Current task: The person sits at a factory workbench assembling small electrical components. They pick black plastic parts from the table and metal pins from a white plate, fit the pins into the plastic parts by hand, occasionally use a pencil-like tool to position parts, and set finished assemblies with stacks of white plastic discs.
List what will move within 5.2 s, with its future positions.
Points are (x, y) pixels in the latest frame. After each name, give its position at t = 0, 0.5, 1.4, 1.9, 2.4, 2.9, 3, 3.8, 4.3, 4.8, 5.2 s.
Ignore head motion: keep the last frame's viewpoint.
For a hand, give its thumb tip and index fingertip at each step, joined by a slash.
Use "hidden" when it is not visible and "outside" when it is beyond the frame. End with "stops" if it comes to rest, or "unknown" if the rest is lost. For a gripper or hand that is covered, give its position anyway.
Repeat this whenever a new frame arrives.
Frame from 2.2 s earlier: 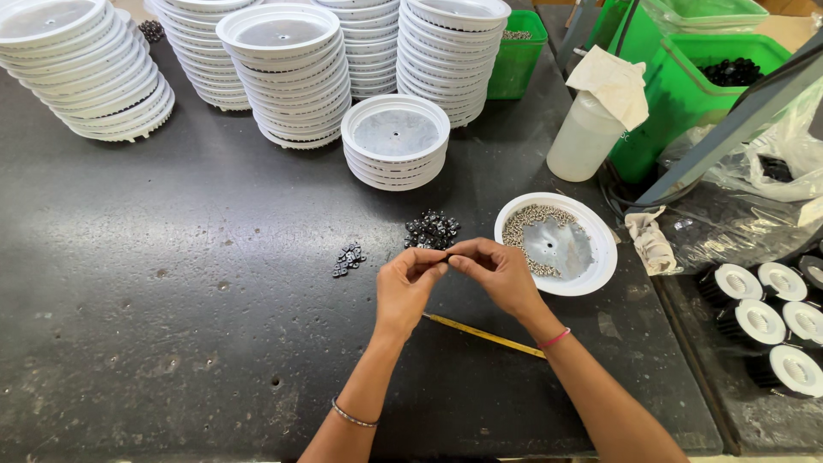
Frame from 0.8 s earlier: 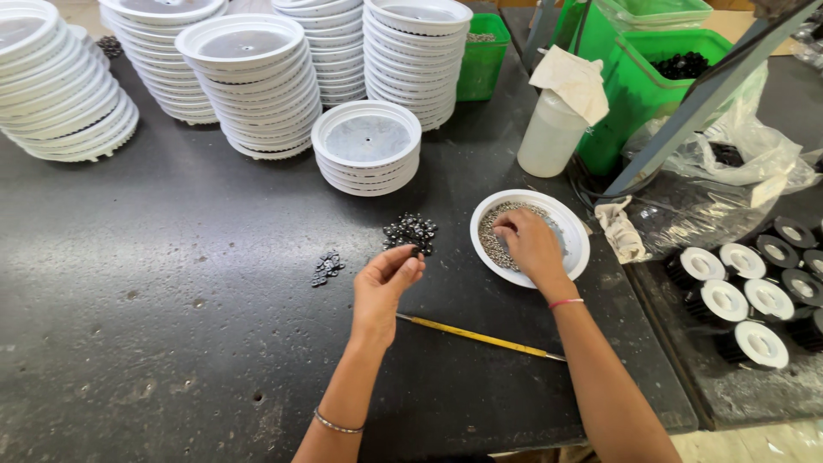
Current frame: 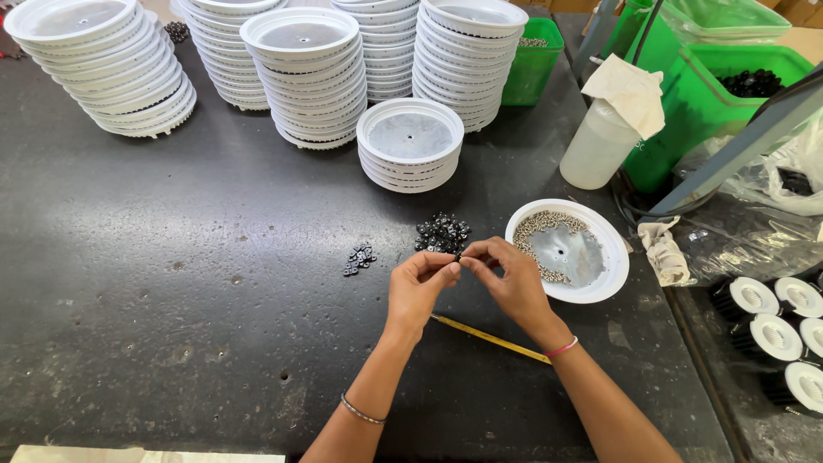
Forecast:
small black plastic part: (458, 258) (462, 259) (356, 246) hidden hidden hidden hidden hidden hidden hidden hidden
left hand: (454, 266)/(454, 259) (460, 269)/(459, 263) (359, 247)/(358, 237) (368, 260)/(382, 251) (390, 258)/(397, 244) (390, 264)/(385, 259) (390, 263)/(387, 259) (451, 269)/(450, 261) (455, 271)/(451, 264) (458, 273)/(455, 264) (455, 266)/(452, 258)
right hand: (466, 263)/(469, 255) (471, 263)/(468, 254) (475, 254)/(470, 239) (483, 252)/(476, 246) (513, 236)/(510, 229) (541, 251)/(538, 242) (536, 254)/(534, 244) (479, 261)/(481, 254) (467, 269)/(467, 263) (471, 269)/(465, 261) (492, 255)/(485, 242)

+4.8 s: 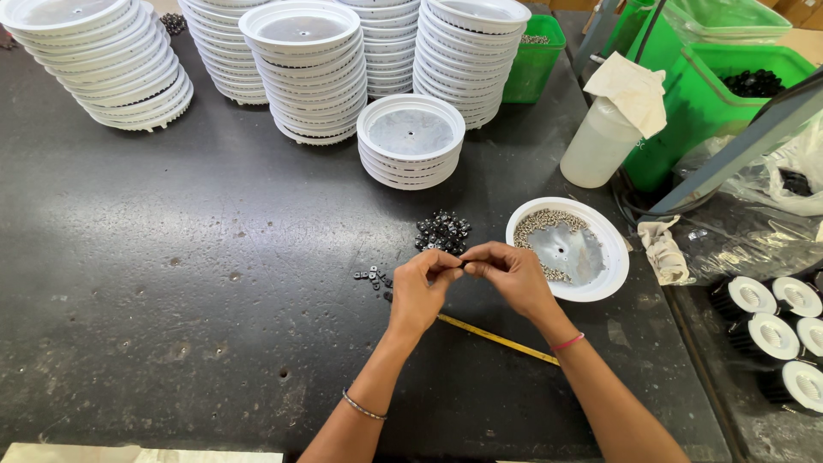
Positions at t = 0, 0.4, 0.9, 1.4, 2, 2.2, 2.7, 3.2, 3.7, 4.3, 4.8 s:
small black plastic part: (463, 265) (458, 256) (442, 251) (451, 253) (457, 256) (457, 255) (462, 259) (463, 263) stops
left hand: (458, 271)/(455, 262) (455, 264)/(453, 255) (437, 254)/(435, 247) (448, 262)/(450, 250) (451, 265)/(454, 254) (452, 263)/(453, 253) (461, 266)/(459, 260) (459, 271)/(457, 262) stops
right hand: (471, 267)/(465, 259) (492, 253)/(485, 240) (530, 252)/(530, 243) (538, 244)/(536, 239) (531, 246)/(533, 243) (520, 234)/(524, 231) (475, 261)/(472, 256) (473, 265)/(468, 253) (473, 270)/(467, 264) stops

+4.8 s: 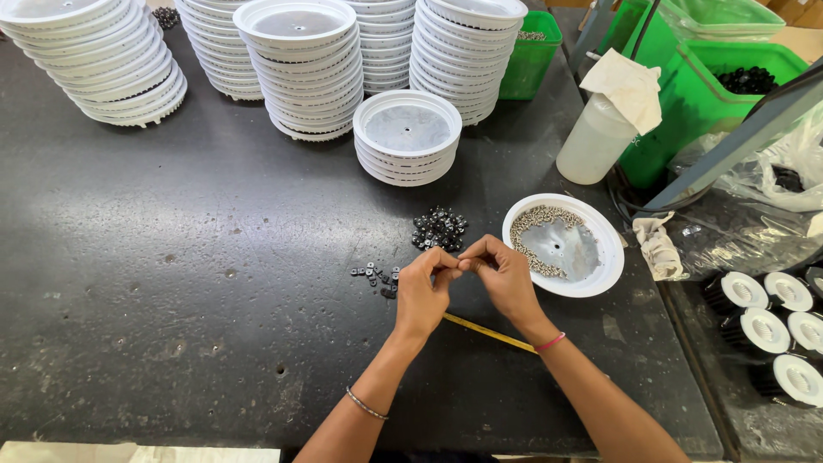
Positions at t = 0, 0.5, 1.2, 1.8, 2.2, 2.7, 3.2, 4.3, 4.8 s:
small black plastic part: (459, 265) (378, 248) hidden hidden hidden hidden hidden hidden hidden
small black plastic part: hidden hidden hidden (396, 254) (414, 252) (423, 253) (452, 260) hidden hidden
left hand: (451, 270)/(453, 264) (387, 247)/(383, 236) (397, 274)/(384, 267) (393, 258)/(389, 253) (412, 256)/(409, 250) (418, 258)/(418, 244) (450, 268)/(450, 255) (424, 261)/(420, 254) unknown
right hand: (465, 261)/(467, 260) (463, 279)/(464, 275) (529, 217)/(526, 210) (544, 238)/(541, 229) (553, 236)/(542, 225) (539, 254)/(537, 245) (516, 237)/(520, 231) (442, 273)/(440, 258) unknown

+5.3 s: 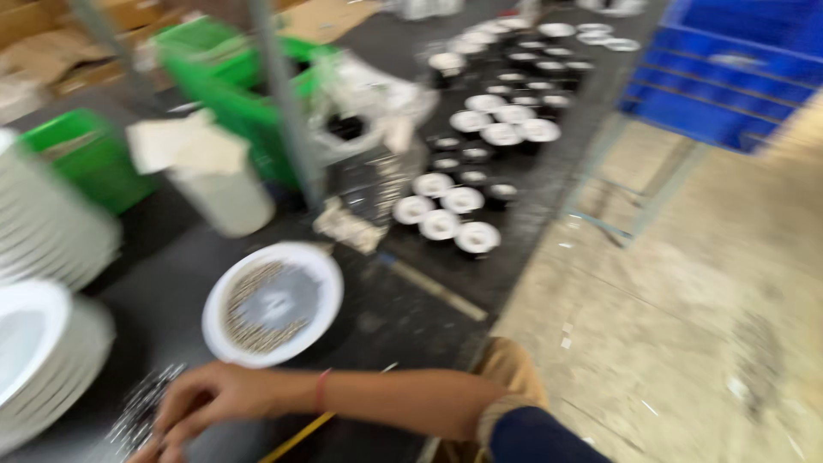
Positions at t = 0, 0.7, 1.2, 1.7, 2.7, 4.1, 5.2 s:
yellow pencil-like tool: (304, 433) (304, 433) (304, 433) (304, 433) (304, 433) (304, 433) (249, 406)
small black plastic part: hidden (130, 442) (138, 430) (140, 431) (174, 412) (184, 413) (124, 446)
right hand: (164, 442)/(155, 437) (269, 304)/(260, 300) (254, 313)/(252, 309) (217, 325)/(211, 322) (194, 401)/(190, 392) (188, 403)/(184, 402) (186, 436)/(179, 424)

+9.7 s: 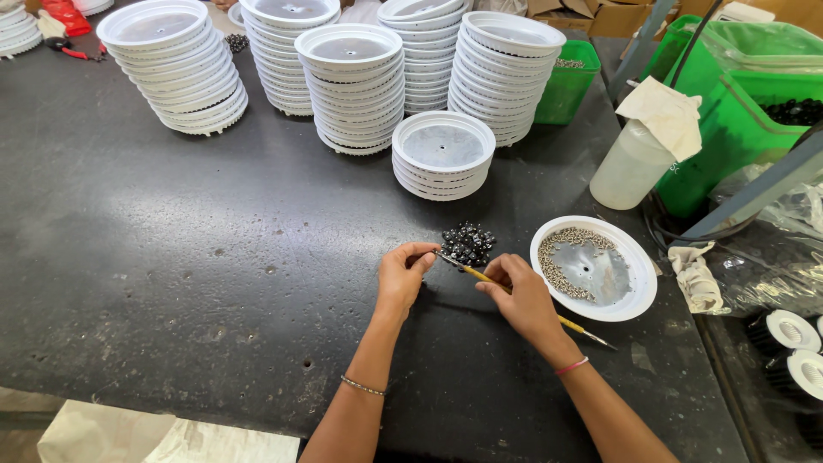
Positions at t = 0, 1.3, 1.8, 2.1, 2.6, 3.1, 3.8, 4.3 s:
yellow pencil-like tool: (521, 298) (520, 328) stops
small black plastic part: (436, 252) (417, 229) hidden hidden hidden hidden hidden hidden
small black plastic part: hidden hidden hidden hidden (435, 255) (461, 263) (470, 271) (469, 274)
left hand: (434, 256)/(437, 247) (421, 226)/(421, 212) (415, 277)/(419, 268) (415, 282)/(423, 277) (429, 255)/(435, 254) (454, 267)/(459, 260) (467, 273)/(465, 269) (464, 278)/(463, 270)
right hand: (479, 284)/(491, 275) (496, 285)/(502, 284) (523, 257)/(527, 255) (569, 237)/(574, 236) (559, 273)/(556, 263) (548, 250)/(549, 243) (481, 272)/(480, 267) (480, 276)/(479, 267)

